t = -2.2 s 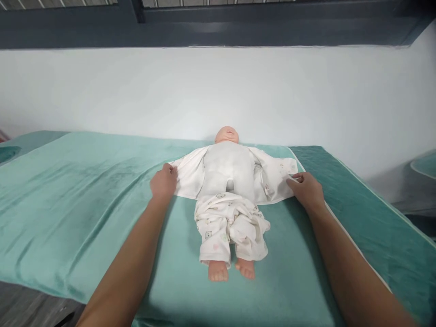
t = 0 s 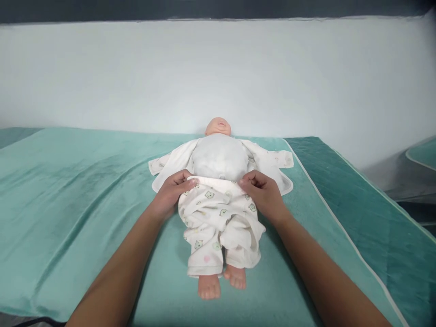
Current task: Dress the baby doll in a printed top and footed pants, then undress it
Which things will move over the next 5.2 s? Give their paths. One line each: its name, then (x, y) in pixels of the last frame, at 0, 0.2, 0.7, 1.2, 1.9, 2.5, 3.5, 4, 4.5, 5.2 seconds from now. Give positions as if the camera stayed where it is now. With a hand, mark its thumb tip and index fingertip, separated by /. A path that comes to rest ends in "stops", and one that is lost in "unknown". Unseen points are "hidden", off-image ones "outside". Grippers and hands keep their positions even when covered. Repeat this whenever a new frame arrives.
baby doll: (219, 164) (219, 164) (219, 164) (219, 164) (219, 164) (219, 164) (219, 164) (219, 164) (223, 156) (219, 152)
white printed baby pants: (221, 221) (223, 214) (221, 214) (220, 215) (220, 217) (218, 216) (223, 213) (224, 213) (224, 211) (227, 209)
left hand: (197, 181)/(190, 188) (191, 172)/(184, 180) (196, 171)/(191, 180) (194, 175)/(191, 180) (203, 175)/(197, 177) (195, 168)/(189, 177) (197, 171)/(196, 179) (196, 186)/(200, 177) (202, 183)/(202, 177) (204, 172)/(202, 165)
right hand: (238, 181)/(244, 187) (258, 167)/(260, 178) (245, 173)/(249, 171) (248, 190)/(246, 183) (242, 177)/(241, 178) (241, 193)/(243, 189) (243, 177)/(245, 174) (240, 180)/(243, 167) (238, 173)/(237, 161) (236, 167)/(234, 164)

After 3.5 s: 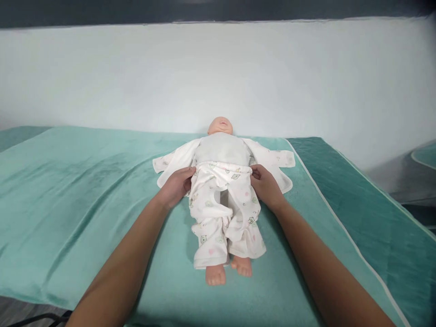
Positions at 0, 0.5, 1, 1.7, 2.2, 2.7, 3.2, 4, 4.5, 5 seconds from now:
baby doll: (222, 159) (222, 159) (226, 154) (221, 150) stops
left hand: (199, 169)/(198, 176) (199, 183)/(202, 174) (205, 180)/(205, 174) (207, 170)/(205, 163) (208, 171)/(210, 159) (200, 168)/(199, 159) (202, 164)/(203, 160) (209, 170)/(205, 172) (204, 151)/(200, 155) (202, 145)/(198, 149)
right hand: (245, 176)/(247, 173) (241, 178)/(244, 165) (239, 171)/(239, 159) (238, 166)/(236, 162) (246, 166)/(239, 162) (248, 168)/(246, 162) (251, 170)/(250, 165) (250, 167)/(250, 164) (247, 164)/(247, 165) (243, 147)/(244, 150)

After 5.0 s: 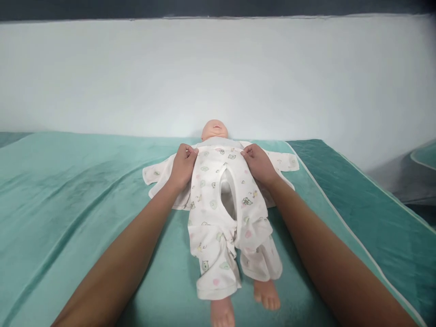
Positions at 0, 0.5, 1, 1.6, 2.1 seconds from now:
left hand: (198, 151)/(193, 155) (202, 152)/(201, 155) (198, 145)/(195, 149) (200, 159)/(192, 171) (204, 167)/(207, 173)
right hand: (243, 152)/(244, 155) (239, 153)/(241, 157) (233, 146)/(239, 151) (242, 161)/(242, 161) (240, 175)/(235, 171)

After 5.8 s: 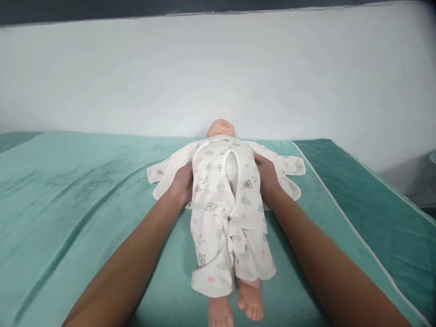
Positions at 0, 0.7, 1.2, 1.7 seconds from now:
left hand: (206, 165)/(210, 165) (200, 151)/(213, 154) (203, 144)/(203, 146) (213, 144)/(206, 148)
right hand: (245, 164)/(242, 163) (246, 164)/(242, 165) (245, 149)/(240, 146) (232, 143)/(236, 148)

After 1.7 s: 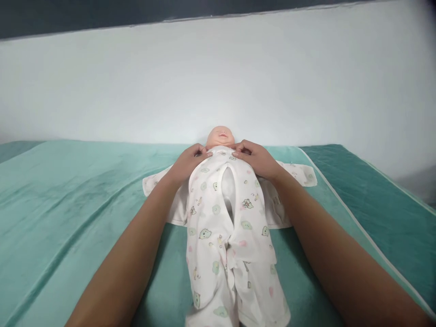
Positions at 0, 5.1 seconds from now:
right hand: (235, 153)/(239, 157) (249, 177)/(247, 181)

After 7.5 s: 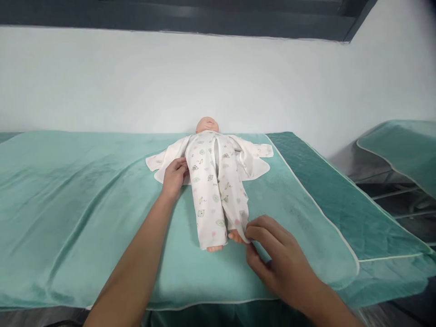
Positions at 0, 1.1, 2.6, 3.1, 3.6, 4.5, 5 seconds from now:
white printed baby top: (246, 154) (246, 154) (246, 154) (246, 154) (245, 154) (244, 156) (237, 147)
left hand: (189, 167)/(189, 161) (189, 166)/(188, 162) (202, 178)/(204, 174) (202, 173)/(202, 171) unknown
right hand: (250, 238)/(244, 240) (244, 238)/(241, 232) unknown

